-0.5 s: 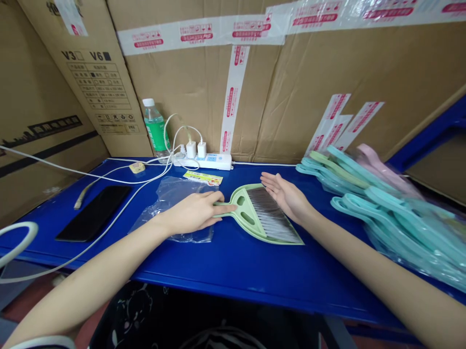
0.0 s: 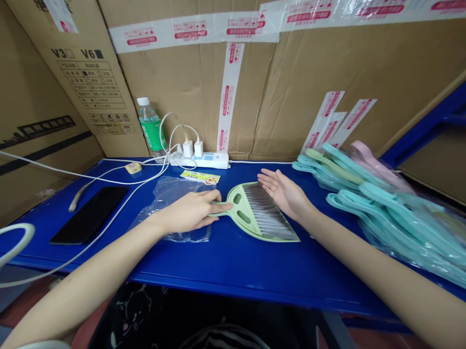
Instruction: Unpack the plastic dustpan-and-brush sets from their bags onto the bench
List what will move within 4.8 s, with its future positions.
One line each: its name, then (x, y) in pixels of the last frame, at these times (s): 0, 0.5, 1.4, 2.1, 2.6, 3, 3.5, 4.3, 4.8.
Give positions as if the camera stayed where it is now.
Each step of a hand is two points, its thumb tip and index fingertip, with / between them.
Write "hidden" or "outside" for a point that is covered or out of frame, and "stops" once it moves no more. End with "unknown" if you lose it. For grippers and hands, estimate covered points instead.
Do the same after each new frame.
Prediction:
green dustpan and brush set: (254, 210) (255, 210) (256, 212) (255, 214) (254, 214) (254, 216) (254, 217) (256, 220) (252, 221)
left hand: (216, 217)/(234, 207) (225, 211)/(234, 209) (230, 213)/(236, 211) (235, 214)/(240, 212) (234, 212)/(240, 213) (233, 213)/(239, 210) (229, 204)/(233, 191) (233, 215)/(234, 197) (230, 218)/(232, 197)
right hand: (273, 168)/(256, 172) (273, 168)/(257, 172) (269, 172)/(259, 173) (267, 167)/(254, 174) (266, 172)/(255, 175) (265, 168)/(250, 176) (251, 185)/(247, 177) (250, 197)/(240, 182) (241, 236)/(222, 213)

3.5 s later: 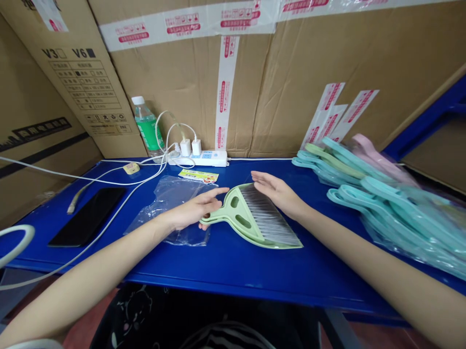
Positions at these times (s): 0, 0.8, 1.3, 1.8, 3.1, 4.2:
green dustpan and brush set: (252, 215) (253, 219) (249, 219) (245, 217) (235, 230) (233, 234)
yellow paper label card: (198, 175) (198, 175) (198, 175) (198, 175) (200, 176) (241, 205)
left hand: (227, 203)/(231, 190) (230, 214)/(232, 196) (228, 217)/(230, 196) (216, 202)/(216, 192) (206, 192)/(216, 187) (229, 231)/(251, 231)
right hand: (249, 183)/(245, 175) (248, 195)/(238, 180) (238, 235)/(220, 212) (233, 226)/(220, 199) (235, 232)/(221, 199) (244, 203)/(230, 200)

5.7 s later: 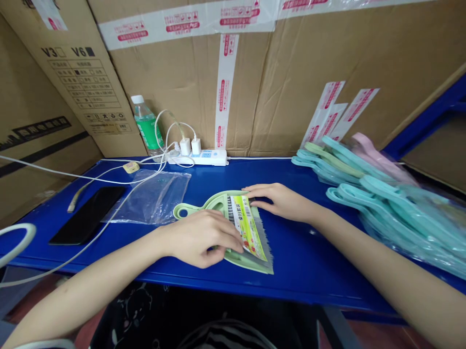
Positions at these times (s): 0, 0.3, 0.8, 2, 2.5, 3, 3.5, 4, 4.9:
yellow paper label card: (247, 225) (246, 224) (248, 237) (247, 240) (247, 240) (247, 240) (248, 234) stops
clear plastic bag: (151, 198) (151, 198) (151, 198) (152, 198) (152, 197) (153, 198) (175, 191) (178, 195) (176, 199)
left hand: (222, 248)/(246, 261) (222, 246)/(247, 259) (226, 223)/(237, 222) (183, 192)/(175, 193) (176, 187)/(171, 184) (167, 194)/(172, 183) (182, 183)/(190, 175) (193, 187)/(199, 187) (194, 191)/(202, 189)
right hand: (248, 202)/(237, 201) (259, 193)/(238, 199) (237, 223)/(223, 196) (229, 248)/(212, 217) (231, 255)/(212, 217) (234, 261)/(213, 217) (232, 249)/(214, 214) (231, 246)/(214, 214) (231, 243)/(214, 214)

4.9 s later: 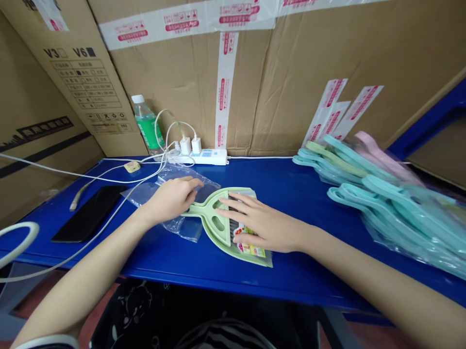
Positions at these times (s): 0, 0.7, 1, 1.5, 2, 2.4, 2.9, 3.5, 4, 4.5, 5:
green dustpan and brush set: (229, 223) (229, 215) (230, 215) (231, 214) (230, 214) (231, 212) stops
yellow paper label card: (248, 233) (244, 215) (245, 217) (246, 208) stops
left hand: (193, 190)/(201, 188) (198, 197)/(201, 199) (200, 198)/(205, 198) (202, 196)/(209, 196) (203, 197)/(211, 195) (201, 195)/(210, 190) (198, 194)/(204, 191) (200, 196)/(204, 193) (200, 198)/(204, 196) (199, 196)/(205, 193) (195, 195)/(201, 192)
right hand: (230, 243)/(213, 213) (228, 248)/(214, 224) (231, 263)/(220, 232) (228, 250)/(222, 235) (227, 248)/(222, 235) (228, 247)/(221, 233) (228, 243)/(223, 228) stops

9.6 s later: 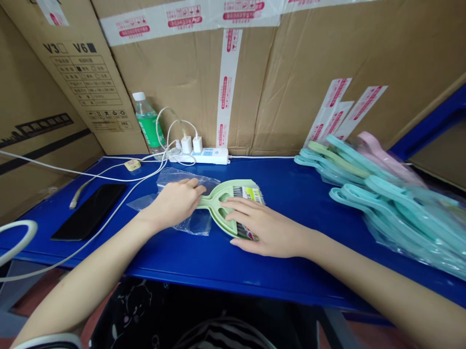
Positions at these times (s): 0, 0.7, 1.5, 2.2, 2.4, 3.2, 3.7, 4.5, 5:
yellow paper label card: (252, 206) (252, 206) (257, 204) (267, 208) (269, 208) (255, 211) stops
right hand: (231, 243)/(224, 225) (231, 243)/(223, 226) (245, 209)/(240, 189) (260, 192)/(255, 178) (266, 194)/(254, 184) (255, 199)/(249, 179) (254, 206)/(249, 180) (253, 205)/(245, 184) (252, 203)/(244, 188)

